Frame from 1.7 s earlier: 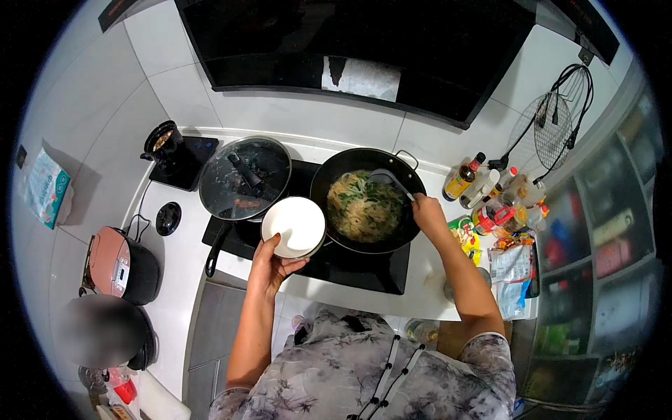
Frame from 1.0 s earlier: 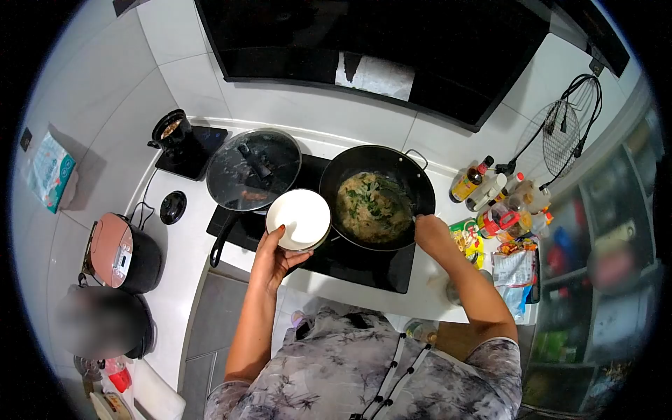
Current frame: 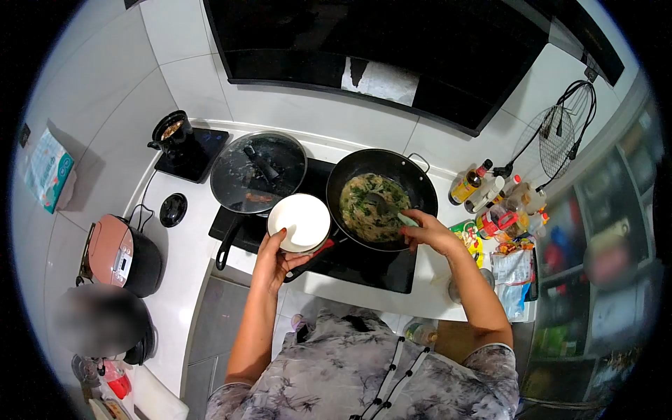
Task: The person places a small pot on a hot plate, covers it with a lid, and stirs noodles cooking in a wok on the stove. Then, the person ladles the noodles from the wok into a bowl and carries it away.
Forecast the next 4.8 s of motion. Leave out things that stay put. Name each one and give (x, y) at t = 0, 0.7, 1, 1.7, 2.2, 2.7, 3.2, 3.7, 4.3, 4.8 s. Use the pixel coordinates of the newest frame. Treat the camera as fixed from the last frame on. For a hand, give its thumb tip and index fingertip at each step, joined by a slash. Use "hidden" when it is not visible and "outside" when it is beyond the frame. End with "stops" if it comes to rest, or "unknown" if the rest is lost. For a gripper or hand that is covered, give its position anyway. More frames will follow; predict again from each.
white ceramic bowl: (299, 224) (315, 226) (316, 224) (315, 222) (315, 221) (320, 218) (317, 217) (322, 211) (324, 212) (329, 210)
gray ladle with mint green handle: (394, 211) (396, 201) (401, 209) (418, 208) (393, 221) (403, 222) (402, 218) (410, 210) (416, 210) (418, 223)
left hand: (283, 229)/(287, 225) (301, 231)/(301, 229) (302, 230)/(299, 227) (300, 227)/(298, 222) (300, 222)/(300, 222) (301, 216)/(304, 219) (291, 213)/(305, 219) (299, 210)/(312, 217) (302, 211)/(311, 217) (305, 208)/(315, 214)
right hand: (403, 228)/(400, 214) (401, 211)/(403, 204) (408, 218)/(409, 211) (424, 211)/(428, 208) (403, 224)/(405, 221) (421, 213)/(419, 218) (434, 209)/(430, 212) (445, 202)/(440, 208) (438, 205)/(435, 209) (428, 223)/(429, 224)

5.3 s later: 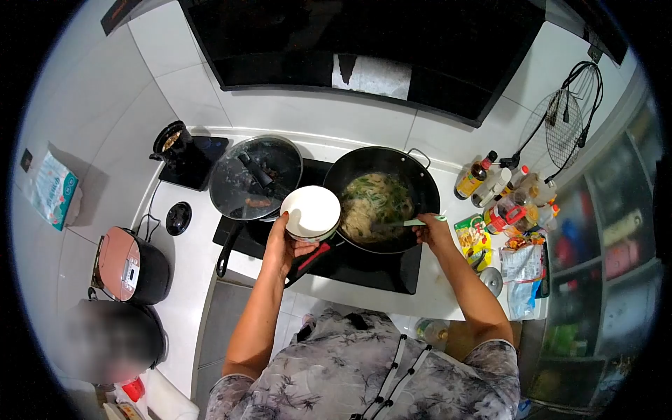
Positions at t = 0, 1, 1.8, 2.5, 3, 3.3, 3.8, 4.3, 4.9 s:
white ceramic bowl: (311, 213) (319, 204) (317, 199) (326, 195) (336, 195) (354, 196) (373, 196) stops
gray ladle with mint green handle: (399, 224) (424, 190) (452, 149) (446, 172) (457, 159) (468, 131) (436, 179) (398, 226) (423, 204)
left hand: (286, 212)/(297, 217) (297, 208)/(301, 207) (295, 201)/(301, 202) (304, 203)/(304, 190) (322, 193)/(317, 192) (344, 189)/(335, 194) (354, 189)/(354, 196) (357, 194)/(354, 196) (353, 198)/(355, 201)
right hand: (420, 213)/(416, 217) (461, 186)/(455, 188) (500, 147)/(492, 151) (491, 166)/(484, 172) (506, 152)/(500, 160) (529, 128)/(519, 135) (473, 163)/(466, 174) (411, 256)/(407, 243) (444, 234)/(446, 219)

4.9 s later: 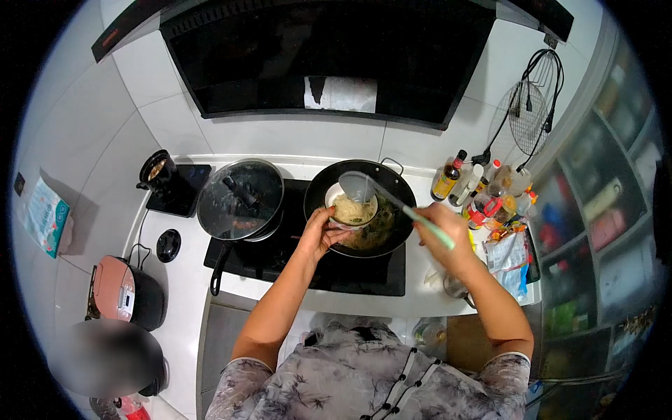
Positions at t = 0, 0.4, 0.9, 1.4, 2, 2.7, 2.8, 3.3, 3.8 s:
white ceramic bowl: (351, 207) (342, 208) (352, 196) (349, 196) (344, 193) (341, 192) (340, 192) (343, 198) (322, 198)
gray ladle with mint green handle: (393, 199) (408, 182) (389, 189) (376, 197) (413, 171) (422, 203) (427, 196) (406, 188) (405, 192)
left hand: (332, 207)/(335, 210) (326, 208)/(327, 212) (335, 200)/(337, 204) (331, 198)/(334, 201) (326, 197)/(331, 201) (325, 196)/(328, 198) (325, 197)/(327, 199) (327, 197)/(329, 202) (305, 202)/(311, 206)
right hand: (415, 224)/(416, 211) (450, 182)/(444, 184) (413, 228)/(409, 213) (416, 242)/(397, 228) (457, 182)/(449, 182) (456, 196)/(450, 199) (462, 192)/(454, 195) (433, 211)/(432, 202) (419, 198)/(417, 195)

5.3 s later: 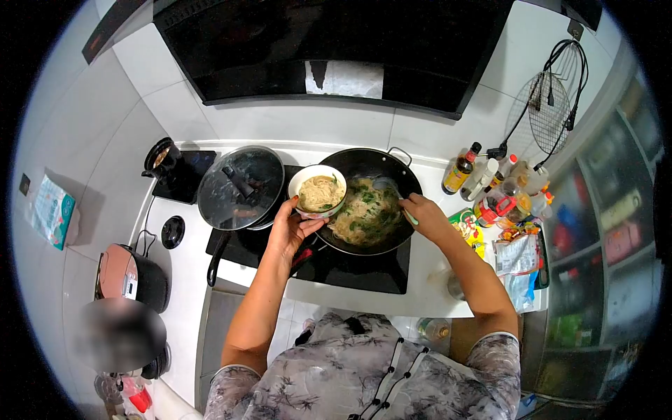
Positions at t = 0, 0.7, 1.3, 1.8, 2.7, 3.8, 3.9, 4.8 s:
white ceramic bowl: (317, 191) (309, 195) (310, 195) (310, 194) (303, 192) (312, 193) (312, 193) (353, 195)
gray ladle with mint green handle: (399, 202) (379, 228) (399, 211) (399, 217) (385, 207) (415, 178) (415, 177) (400, 179)
left hand: (295, 196)/(307, 199) (286, 200)/(300, 204) (287, 200)/(299, 203) (287, 199)/(298, 202) (283, 201)/(294, 200) (295, 202)/(298, 202) (295, 202)/(299, 202) (335, 200)/(338, 198)
right hand: (408, 213)/(405, 204) (402, 218)/(398, 221) (411, 221)/(412, 214) (406, 216)/(409, 214) (418, 198)/(411, 200) (458, 163)/(452, 168) (460, 162)/(454, 166) (441, 168)/(432, 172)

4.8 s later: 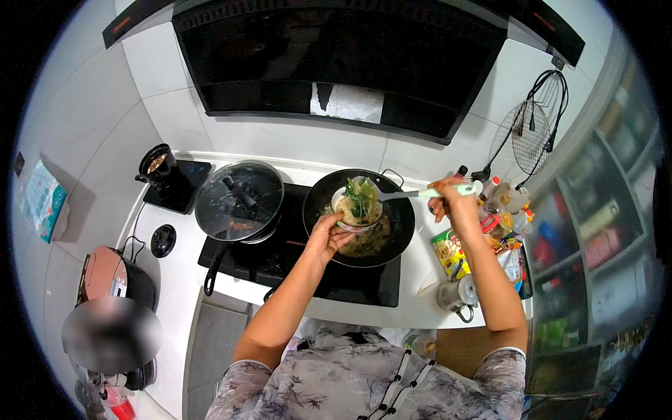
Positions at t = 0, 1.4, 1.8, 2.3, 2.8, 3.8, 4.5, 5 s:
white ceramic bowl: (356, 210) (314, 207) (312, 206) (312, 205) (313, 204) (313, 206) (313, 204) (309, 202)
gray ladle with mint green handle: (404, 194) (376, 218) (367, 228) (387, 219) (361, 240) (371, 234) (370, 221) (372, 229)
left hand: (340, 213)/(340, 213) (296, 216)/(300, 215) (294, 214)/(299, 216) stops
right hand: (440, 185)/(432, 188) (382, 226)/(385, 220) (380, 230)/(379, 228) (397, 232)/(396, 226) (373, 248)/(375, 245) (395, 227)/(390, 229) (376, 223)/(379, 221) (395, 223)/(391, 224)

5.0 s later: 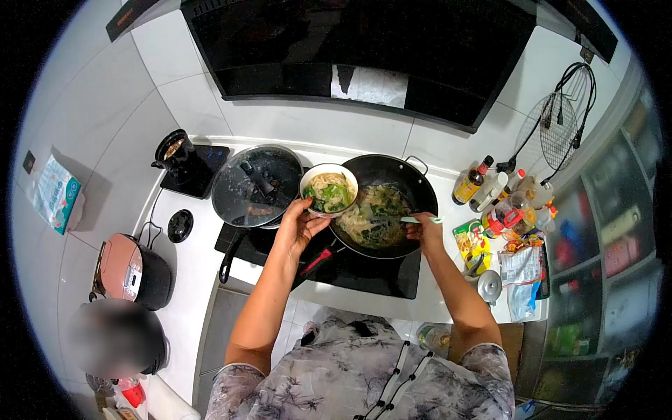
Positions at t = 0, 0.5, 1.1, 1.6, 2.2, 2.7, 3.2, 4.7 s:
white ceramic bowl: (328, 190) (331, 188) (326, 187) (329, 192) (338, 198) (355, 202) (375, 200) (344, 196)
gray ladle with mint green handle: (394, 219) (404, 212) (431, 185) (445, 170) (453, 156) (468, 132) (441, 165) (403, 195)
left hand: (308, 199)/(315, 200) (310, 197)/(318, 197) (308, 196)/(314, 198) (311, 200)/(315, 200) (319, 205)/(323, 205) (339, 207)/(339, 206) (359, 202)/(358, 202) (324, 203)/(327, 202)
right hand: (417, 213)/(413, 215) (434, 211)/(427, 212) (471, 184)/(462, 186) (487, 167)/(478, 169) (501, 152)/(491, 155) (522, 128)/(512, 132) (494, 157)/(483, 161) (418, 216)/(410, 203)

